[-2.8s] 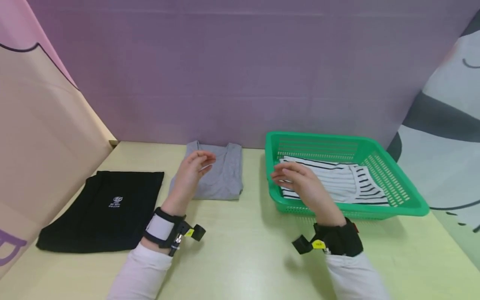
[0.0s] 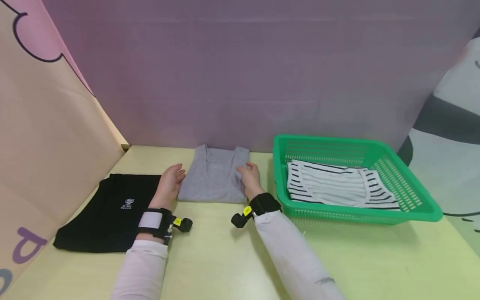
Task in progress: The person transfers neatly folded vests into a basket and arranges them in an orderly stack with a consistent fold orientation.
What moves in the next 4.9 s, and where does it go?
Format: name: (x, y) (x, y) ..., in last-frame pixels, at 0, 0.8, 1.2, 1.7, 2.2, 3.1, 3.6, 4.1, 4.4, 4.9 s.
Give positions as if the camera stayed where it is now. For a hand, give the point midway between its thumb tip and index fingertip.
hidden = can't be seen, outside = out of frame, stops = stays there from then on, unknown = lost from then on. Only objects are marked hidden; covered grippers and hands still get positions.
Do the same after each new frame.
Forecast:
left hand: (181, 164) (186, 164) (191, 164) (195, 167) (198, 169) (203, 170) (203, 166) (199, 167) stops
right hand: (243, 164) (242, 168) (244, 169) (243, 173) (243, 173) (239, 172) (236, 165) (232, 170) stops

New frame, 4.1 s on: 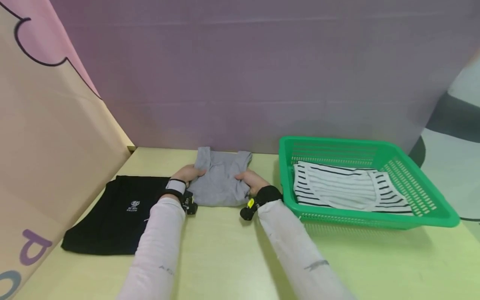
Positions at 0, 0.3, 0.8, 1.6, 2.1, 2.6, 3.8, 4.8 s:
left hand: (204, 168) (206, 169) (204, 170) (203, 164) (200, 162) (195, 158) (190, 160) (206, 157)
right hand: (237, 172) (237, 172) (238, 172) (235, 170) (235, 170) (229, 167) (232, 159) (252, 157)

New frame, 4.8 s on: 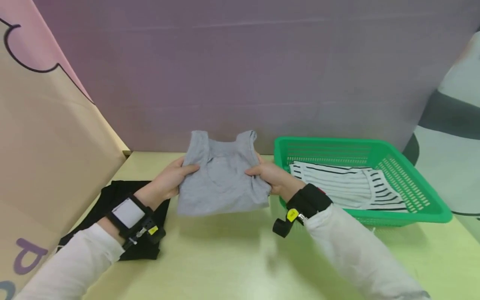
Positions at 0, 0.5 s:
left hand: (202, 159) (225, 153)
right hand: (248, 159) (270, 153)

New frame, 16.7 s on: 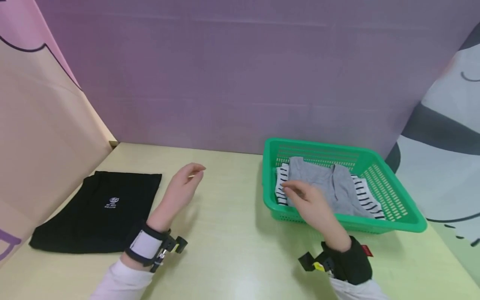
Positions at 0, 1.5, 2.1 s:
left hand: (205, 169) (187, 171) (170, 172)
right hand: (283, 186) (219, 192) (215, 194)

